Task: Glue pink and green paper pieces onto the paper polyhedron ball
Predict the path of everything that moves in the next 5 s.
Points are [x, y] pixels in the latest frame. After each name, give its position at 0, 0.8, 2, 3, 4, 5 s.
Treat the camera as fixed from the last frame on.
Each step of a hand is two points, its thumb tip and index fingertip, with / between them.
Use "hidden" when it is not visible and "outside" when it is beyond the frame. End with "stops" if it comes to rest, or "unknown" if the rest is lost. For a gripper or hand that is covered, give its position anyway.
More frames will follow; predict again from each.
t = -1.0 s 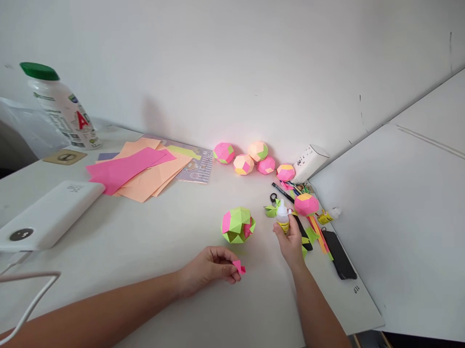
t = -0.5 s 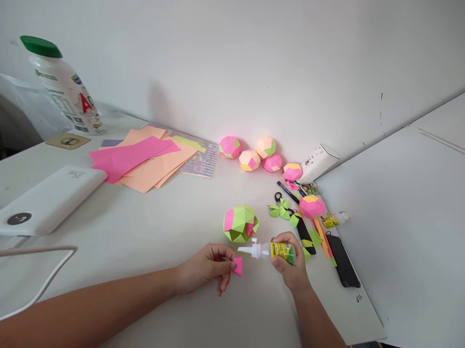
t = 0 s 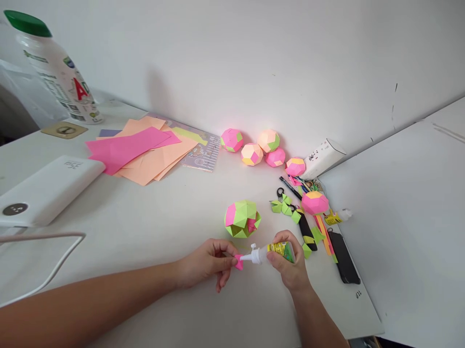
right hand: [268, 252]/[274, 246] [268, 252]/[276, 246] [269, 250]/[278, 246] [275, 243]/[281, 240] stops

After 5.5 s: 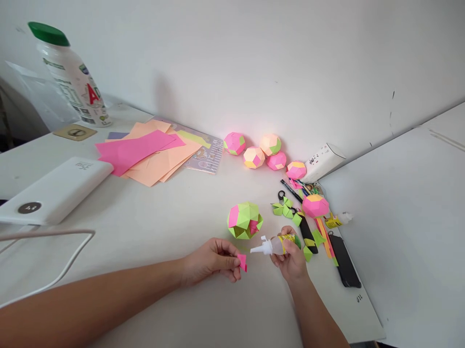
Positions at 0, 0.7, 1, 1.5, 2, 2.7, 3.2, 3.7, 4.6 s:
glue bottle with yellow label: [280, 246] [279, 245] [280, 248] [272, 261] [272, 257] stops
folded pink paper piece: [242, 262] [242, 268] [240, 261] [241, 258] [237, 254] [237, 257] [238, 275] [237, 278] [236, 268]
left hand: [247, 263]/[244, 268] [245, 268]/[232, 274] [246, 254]/[232, 264] [246, 250]/[236, 265] [246, 258]/[236, 268] [242, 264]/[233, 268] [245, 273]/[237, 281] [246, 275]/[237, 282] [242, 269]/[238, 270]
right hand: [283, 239]/[282, 238] [285, 238]/[282, 237] [286, 242]/[282, 240] [282, 253]/[268, 249] [281, 250]/[267, 247] [277, 251]/[275, 243] [273, 256]/[274, 247] stops

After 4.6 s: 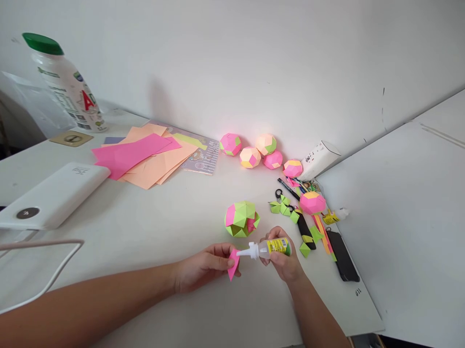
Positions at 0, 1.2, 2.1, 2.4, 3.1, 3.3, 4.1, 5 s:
left hand: [239, 265]/[235, 267] [236, 261]/[231, 268] [236, 259]/[234, 263] [236, 261]/[234, 263] [236, 264]/[232, 266] [236, 265]/[233, 267] [242, 269]/[236, 279] [244, 269]/[237, 279]
right hand: [269, 254]/[270, 242] [269, 268]/[273, 259] [268, 265]/[271, 270] [268, 265]/[271, 269] [270, 267]/[275, 265] [271, 267]/[278, 262] [274, 245]/[274, 239] [272, 245]/[273, 242]

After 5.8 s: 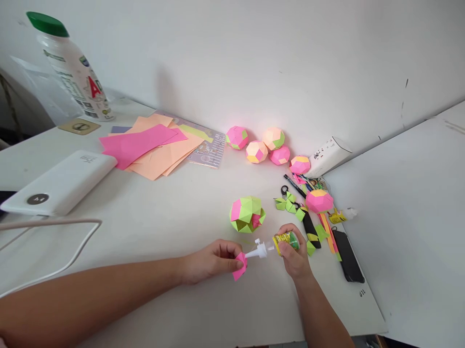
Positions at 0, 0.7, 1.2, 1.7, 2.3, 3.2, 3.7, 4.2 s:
glue bottle with yellow label: [278, 246] [279, 245] [277, 246] [275, 241] [277, 238] [290, 223] [287, 213] [287, 214]
folded pink paper piece: [240, 267] [241, 266] [241, 265] [240, 266] [242, 261] [241, 265] [241, 269] [244, 255]
left hand: [249, 263]/[241, 273] [248, 264]/[242, 272] [249, 264]/[242, 272] [248, 264]/[241, 273] [247, 260]/[241, 267] [248, 265]/[240, 272] [247, 268]/[238, 275] [249, 260]/[248, 265]
right hand: [278, 241]/[279, 238] [278, 241]/[279, 237] [278, 242]/[277, 238] [279, 238]/[277, 234] [281, 232]/[277, 229] [287, 229]/[290, 224] [279, 219]/[287, 209] [253, 259]/[254, 257]

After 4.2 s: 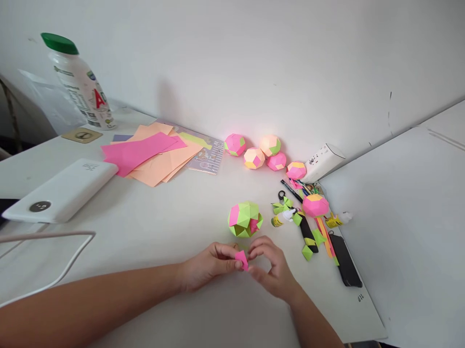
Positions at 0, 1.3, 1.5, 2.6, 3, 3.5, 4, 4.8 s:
folded pink paper piece: [242, 260] [258, 261] [251, 273] [259, 250] [260, 251] [253, 251] [251, 251] [251, 255]
green and pink paper polyhedron ball: [245, 219] [242, 235] [239, 241] [241, 245] stops
left hand: [247, 264]/[246, 270] [234, 227]/[246, 227] [238, 236]/[252, 235] [241, 238]/[242, 225] [239, 244]/[239, 223] [237, 235]/[239, 226] stops
right hand: [251, 263]/[252, 262] [262, 264]/[255, 265] [257, 274]/[254, 276] [264, 251]/[261, 254] [263, 252]/[264, 254] [257, 254]/[259, 257] [255, 251]/[254, 257] [256, 253]/[257, 259]

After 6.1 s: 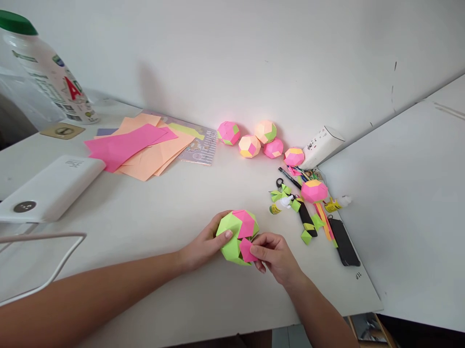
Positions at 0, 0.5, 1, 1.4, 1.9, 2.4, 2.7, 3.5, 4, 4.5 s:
left hand: [235, 227]/[237, 215] [234, 227]/[236, 214] [234, 228]/[236, 214] [234, 228]/[236, 215] [235, 227]/[239, 219] [235, 225]/[235, 211] [242, 263]/[244, 216] [243, 265]/[244, 220] [242, 263]/[244, 221] [242, 260]/[245, 222]

